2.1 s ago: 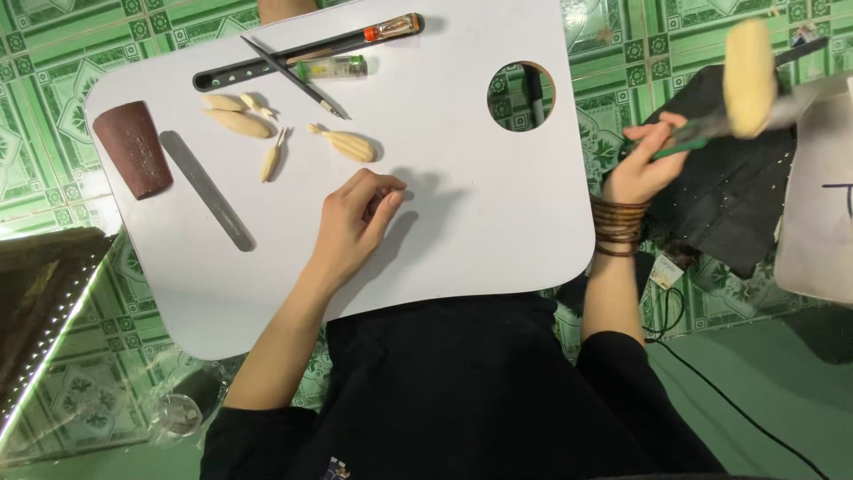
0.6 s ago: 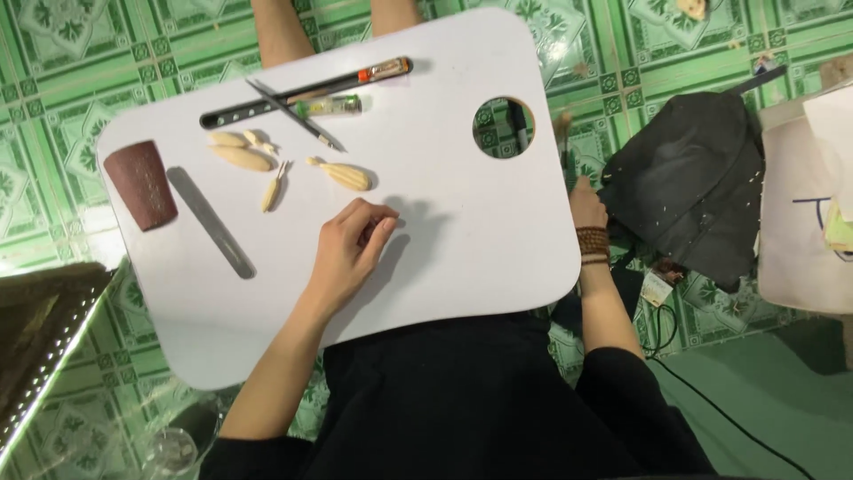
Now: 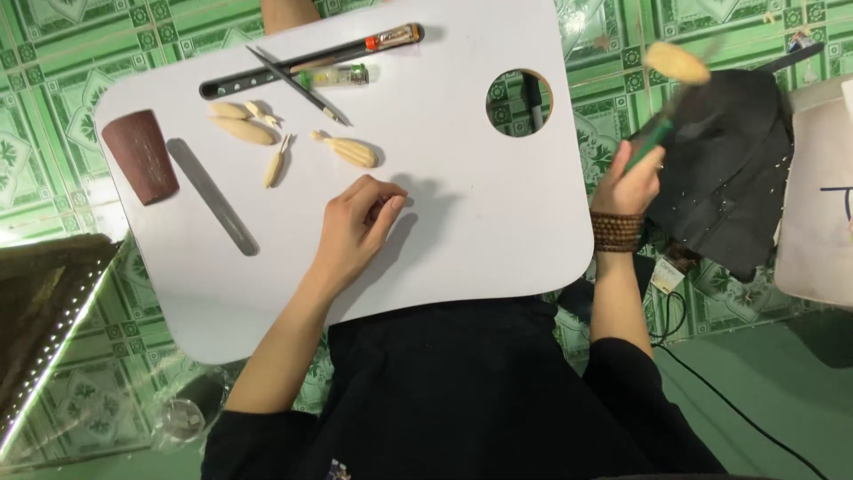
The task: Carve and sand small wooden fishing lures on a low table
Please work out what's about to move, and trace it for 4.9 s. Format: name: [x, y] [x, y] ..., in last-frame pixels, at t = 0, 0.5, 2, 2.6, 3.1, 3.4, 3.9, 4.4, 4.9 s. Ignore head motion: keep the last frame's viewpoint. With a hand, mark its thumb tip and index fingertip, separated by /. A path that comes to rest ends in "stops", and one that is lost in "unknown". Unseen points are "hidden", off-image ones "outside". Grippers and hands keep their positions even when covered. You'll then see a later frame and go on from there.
pale wooden block: [677, 63] [709, 94] [687, 163] [475, 224] [439, 237] [432, 245] [760, 20] [615, 105] [615, 101]
green utility knife: [662, 123] [678, 141] [652, 180] [529, 243] [508, 256] [508, 264] [748, 193] [633, 142] [633, 144]
left hand: [399, 197]/[403, 196] [398, 197]/[402, 198] [395, 199]/[399, 200] [457, 276]/[464, 238] [426, 279]/[398, 257] [415, 289]/[385, 265] [394, 211]/[402, 172] [413, 225]/[414, 203] [410, 215]/[413, 200]
right hand: [620, 144]/[641, 146] [625, 146]/[644, 140] [647, 173]/[664, 168] [508, 279]/[496, 288] [526, 291]/[514, 283] [536, 293]/[515, 289] [708, 226]/[724, 168] [625, 154]/[631, 159] [628, 155]/[635, 147]

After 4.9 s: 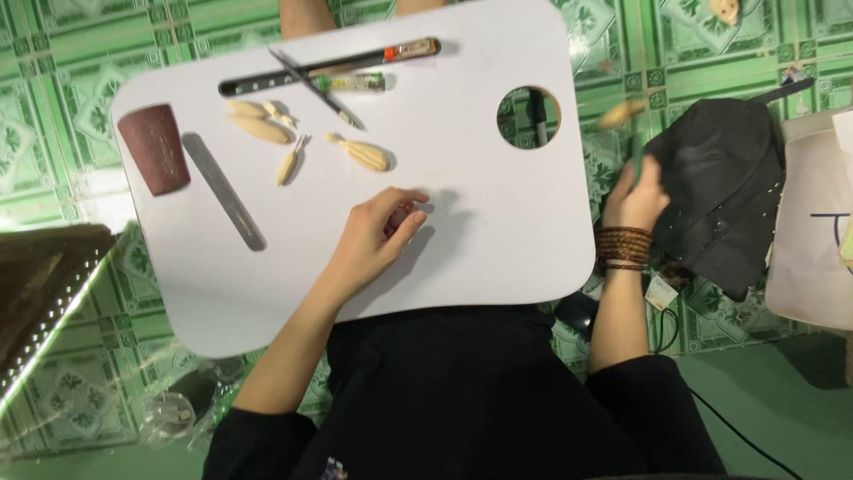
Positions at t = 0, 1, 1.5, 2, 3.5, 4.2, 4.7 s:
pale wooden block: [621, 115] [654, 82] [642, 86] [669, 74] [670, 69] [393, 287] [392, 305]
green utility knife: [637, 157] [661, 133] [652, 127] [672, 128] [677, 136] [510, 250] [491, 288]
left hand: [422, 214]/[425, 200] [419, 213]/[424, 205] [421, 213]/[425, 205] [423, 213]/[424, 202] [420, 219]/[422, 210] [401, 318]/[406, 263] [394, 335]/[403, 280]
right hand: [632, 167]/[639, 160] [647, 156]/[668, 140] [646, 159]/[667, 131] [651, 159]/[681, 132] [656, 172]/[700, 134] [519, 301]/[500, 256] [492, 310]/[473, 277]

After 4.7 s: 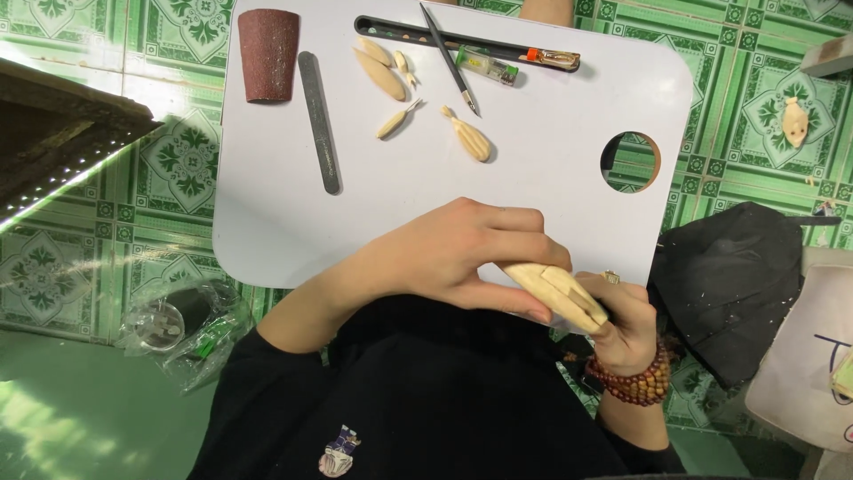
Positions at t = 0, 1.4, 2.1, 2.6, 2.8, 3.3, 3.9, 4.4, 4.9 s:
pale wooden block: [552, 292] [513, 241] [533, 250] [514, 272] [523, 274] [505, 287] [515, 268] [530, 250] [495, 240]
green utility knife: [586, 307] [550, 275] [559, 279] [565, 302] [562, 304] [570, 316] [554, 297] [558, 275] [548, 273]
left hand: [548, 320]/[569, 272] [515, 263]/[514, 229] [533, 272]/[536, 240] [510, 304]/[506, 249] [527, 306]/[529, 256] [506, 317]/[502, 261] [524, 299]/[514, 248] [539, 275]/[536, 231] [504, 260]/[495, 225]
right hand: [591, 327]/[561, 291] [572, 284]/[533, 310] [572, 304]/[523, 291] [593, 320]/[546, 311] [578, 320]/[524, 335] [595, 332]/[564, 293] [567, 312]/[527, 311] [571, 295]/[511, 320] [568, 281]/[536, 323]

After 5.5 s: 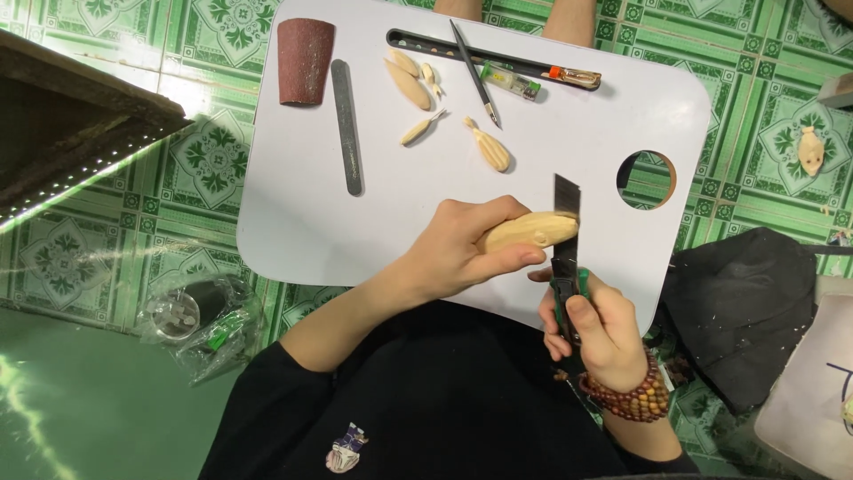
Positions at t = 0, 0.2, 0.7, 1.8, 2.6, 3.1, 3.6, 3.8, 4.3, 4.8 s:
pale wooden block: [529, 232] [517, 237] [520, 259] [537, 234] [804, 187] [778, 213] [736, 191] [689, 204] [719, 207] [708, 198]
green utility knife: [565, 269] [565, 276] [585, 299] [582, 262] [770, 241] [740, 250] [702, 233] [690, 237] [705, 245] [700, 238]
left hand: [538, 255]/[531, 234] [523, 258]/[508, 237] [521, 292]/[523, 245] [548, 251]/[539, 228] [516, 235]/[520, 217] [514, 229]/[519, 216] stops
right hand: [576, 291]/[542, 308] [585, 297]/[565, 333] [587, 320]/[577, 276] [575, 265]/[579, 303] [739, 252]/[763, 246] [712, 255]/[740, 256] [682, 242]/[706, 237] [686, 243]/[711, 237] [691, 255]/[707, 252] [686, 247]/[703, 241]

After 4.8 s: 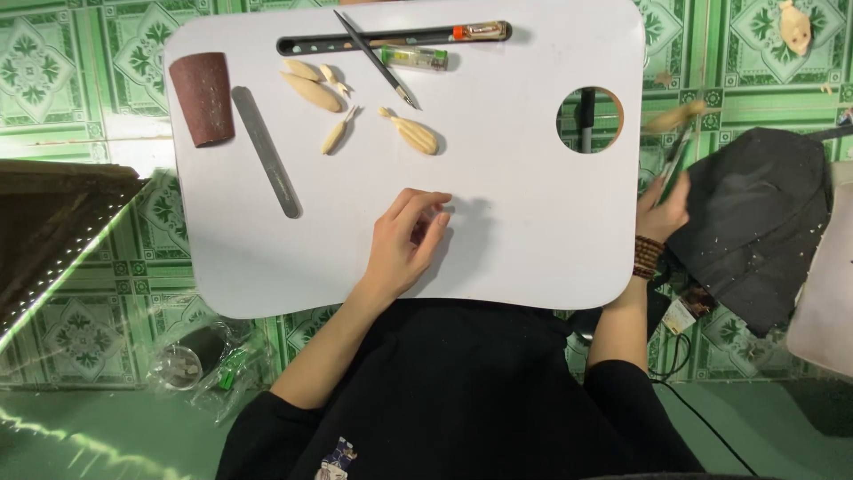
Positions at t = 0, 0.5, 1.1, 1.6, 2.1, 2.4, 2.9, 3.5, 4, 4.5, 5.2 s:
pale wooden block: [674, 117] [667, 122] [727, 102] [681, 124] [654, 147] [680, 134] [753, 97] [560, 191] [486, 301] [484, 300] [446, 294]
green utility knife: [676, 163] [666, 166] [712, 163] [669, 170] [645, 187] [850, 229] [734, 160] [597, 230] [555, 267] [536, 283] [510, 306]
left hand: [443, 213]/[448, 201] [446, 212]/[449, 198] [446, 210]/[452, 198] [446, 213]/[451, 201] [448, 214]/[453, 200] [454, 214]/[459, 198] [448, 205]/[454, 194] [443, 292]/[464, 169] [476, 322]/[491, 272] [470, 320]/[494, 270] [447, 326]/[424, 290]
right hand: [663, 176]/[679, 164] [653, 181]/[671, 167] [691, 180]/[709, 176] [657, 186]/[665, 193] [626, 206]/[635, 205] [836, 216]/[848, 202] [703, 178]/[693, 199] [553, 264]/[534, 249] [520, 289]/[512, 240] [524, 301]/[517, 255] [508, 316]/[502, 339]

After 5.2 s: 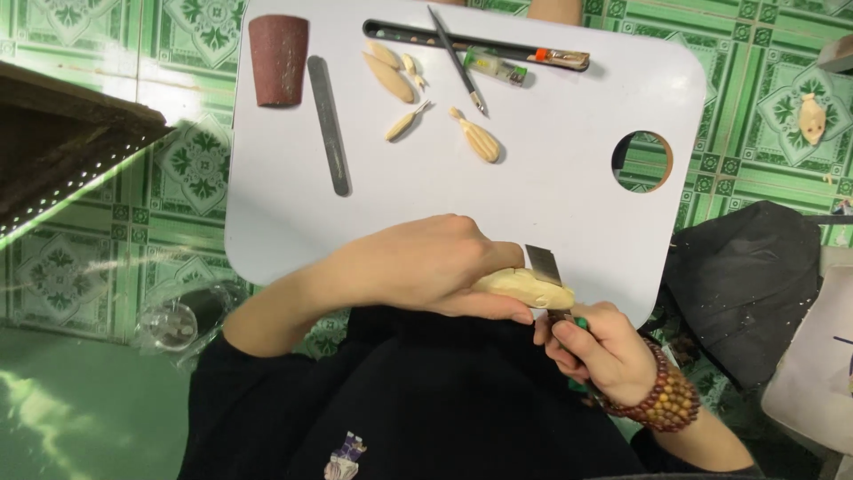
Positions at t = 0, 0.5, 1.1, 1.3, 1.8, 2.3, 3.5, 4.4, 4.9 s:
pale wooden block: [522, 289] [533, 286] [468, 282] [416, 172] [409, 166] [406, 156] stops
green utility knife: [560, 315] [562, 312] [562, 314] [625, 281] [601, 268] [522, 245] [504, 206] [597, 128] [605, 99]
reddish-brown sandpaper: [279, 60] [279, 60] [279, 60] [279, 60] [279, 60] [279, 60] [629, 227] [696, 129] [705, 140]
left hand: [524, 319]/[489, 283] [534, 316]/[529, 290] [469, 300]/[451, 297] [421, 190]/[410, 175] [416, 184]/[407, 152] [396, 173]/[387, 141] [548, 260]/[521, 194] [581, 134]/[589, 107] [582, 121]/[579, 112]
right hand: [560, 323]/[542, 346] [561, 315]/[540, 345] [562, 311]/[538, 339] [640, 268]/[586, 288] [610, 269]/[541, 293] [494, 260]/[484, 244] [616, 207]/[640, 202] [681, 127]/[716, 82] [685, 141]/[706, 128]

